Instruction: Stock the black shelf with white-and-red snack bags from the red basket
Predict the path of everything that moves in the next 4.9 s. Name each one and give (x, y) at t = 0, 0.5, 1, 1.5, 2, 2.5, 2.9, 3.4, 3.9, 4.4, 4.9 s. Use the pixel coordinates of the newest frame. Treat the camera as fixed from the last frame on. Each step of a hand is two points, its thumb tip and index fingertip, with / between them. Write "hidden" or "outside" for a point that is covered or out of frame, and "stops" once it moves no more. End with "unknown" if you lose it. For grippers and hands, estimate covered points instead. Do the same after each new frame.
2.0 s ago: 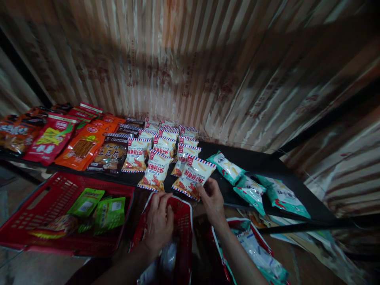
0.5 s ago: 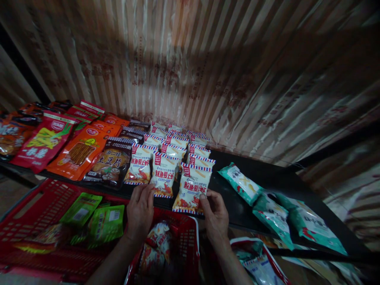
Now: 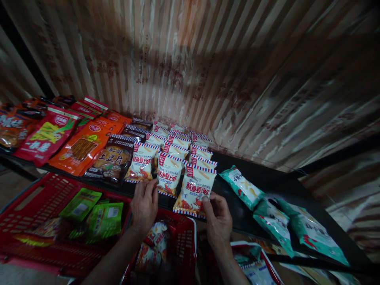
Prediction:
white-and-red snack bag: (195, 189) (190, 191) (184, 190) (157, 185) (139, 172) (141, 171) (142, 171) (144, 170) (146, 167) (146, 167) (143, 167)
white-and-red snack bag: (169, 174) (164, 178) (145, 167) stops
left hand: (155, 188)/(157, 181) (152, 195)/(156, 184) (153, 197)/(157, 192) (152, 202)/(139, 183) (138, 184)/(126, 169) (142, 183)/(128, 168) (143, 183)/(129, 168) (143, 183)/(129, 168) (144, 179)/(133, 164) stops
right hand: (205, 198)/(208, 200) (200, 200)/(203, 200) (193, 202)/(196, 202) (163, 199)/(164, 202) (150, 177)/(148, 179) (158, 136)/(157, 137) (155, 136)/(156, 136) (157, 135)/(155, 135) (156, 130)/(154, 130) (145, 139)/(143, 141) (147, 139)/(143, 136)

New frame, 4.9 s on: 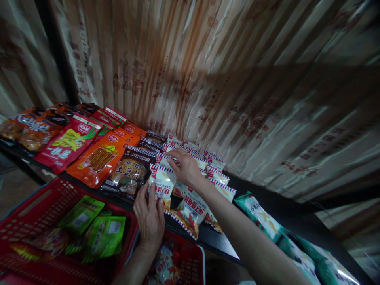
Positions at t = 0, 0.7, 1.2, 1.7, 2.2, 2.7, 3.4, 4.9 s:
white-and-red snack bag: (191, 209) (199, 215) (205, 213) (200, 207) (199, 200) (196, 200) (195, 200) (183, 215)
left hand: (159, 199)/(153, 184) (159, 206)/(153, 189) (172, 212)/(157, 191) (169, 206)/(159, 189) (170, 203)/(163, 186) (171, 205)/(161, 188) (168, 206)/(169, 188) (164, 204)/(157, 186)
right hand: (170, 159)/(165, 155) (204, 246)/(197, 232) (197, 241)/(195, 222) (197, 240)/(194, 222) (202, 231)/(198, 214) (199, 237)/(195, 217) (198, 240)/(198, 220) (165, 173)/(164, 164)

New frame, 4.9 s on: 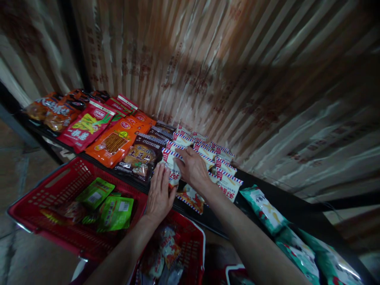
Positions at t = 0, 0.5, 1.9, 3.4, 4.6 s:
white-and-red snack bag: (172, 166) (169, 166) (165, 177) stops
white-and-red snack bag: (193, 196) (193, 196) (198, 190) (194, 187) (194, 187)
left hand: (173, 187)/(168, 169) (171, 188)/(170, 171) (185, 228)/(196, 218) unknown
right hand: (176, 159)/(175, 151) (175, 158)/(174, 153) (214, 237)/(212, 222) outside/(200, 277) outside/(200, 271)

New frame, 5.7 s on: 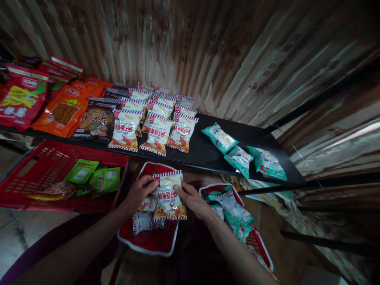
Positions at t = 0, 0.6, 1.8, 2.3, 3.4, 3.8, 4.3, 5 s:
white-and-red snack bag: (169, 196) (169, 195) (164, 185) (166, 184) (162, 182) (161, 182) (168, 184) (165, 188)
left hand: (158, 182)/(157, 182) (156, 176)/(155, 179) (151, 172)/(149, 174) (161, 175)/(160, 177) (157, 176)/(156, 176) (160, 178)/(157, 175) (165, 181)/(164, 183) (156, 175)/(153, 175)
right hand: (174, 186)/(168, 187) (175, 180)/(169, 186) (172, 198)/(170, 182) (173, 196)/(171, 181) (164, 196)/(166, 195) (173, 186)/(175, 176) (164, 199)/(166, 184) (172, 192)/(171, 186)

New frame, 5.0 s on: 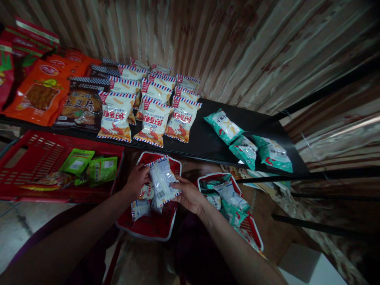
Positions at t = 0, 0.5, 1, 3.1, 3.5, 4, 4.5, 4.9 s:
white-and-red snack bag: (163, 180) (161, 179) (160, 179) (156, 181) (162, 187) (165, 184) (170, 190) (180, 178)
left hand: (153, 167)/(150, 166) (150, 164)/(147, 167) (148, 164)/(145, 167) (143, 164)/(145, 166) (149, 169)/(149, 171) (165, 179)/(162, 179) (168, 183)/(168, 180) (176, 169)/(170, 159)
right hand: (170, 185)/(169, 179) (170, 184)/(170, 180) (170, 178)/(170, 178) (167, 190)/(166, 181) (171, 193)/(162, 176) (149, 209)/(148, 199) (184, 179)/(182, 184) (189, 185)/(191, 167)

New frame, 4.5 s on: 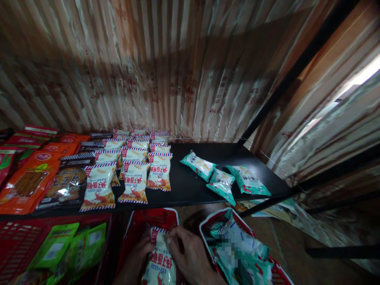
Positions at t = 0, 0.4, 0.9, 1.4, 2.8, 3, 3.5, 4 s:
white-and-red snack bag: (160, 257) (164, 238) (170, 184) (163, 180) stops
left hand: (158, 247)/(159, 242) (158, 229)/(154, 215) (156, 203)/(151, 185) (156, 212)/(159, 196) (154, 217)/(158, 197) (153, 218)/(159, 197) (140, 199)/(135, 185) (141, 195)/(135, 181)
right hand: (170, 238)/(171, 245) (174, 245)/(174, 219) (174, 193)/(183, 177) (169, 189)/(176, 175) (164, 190)/(172, 176) stops

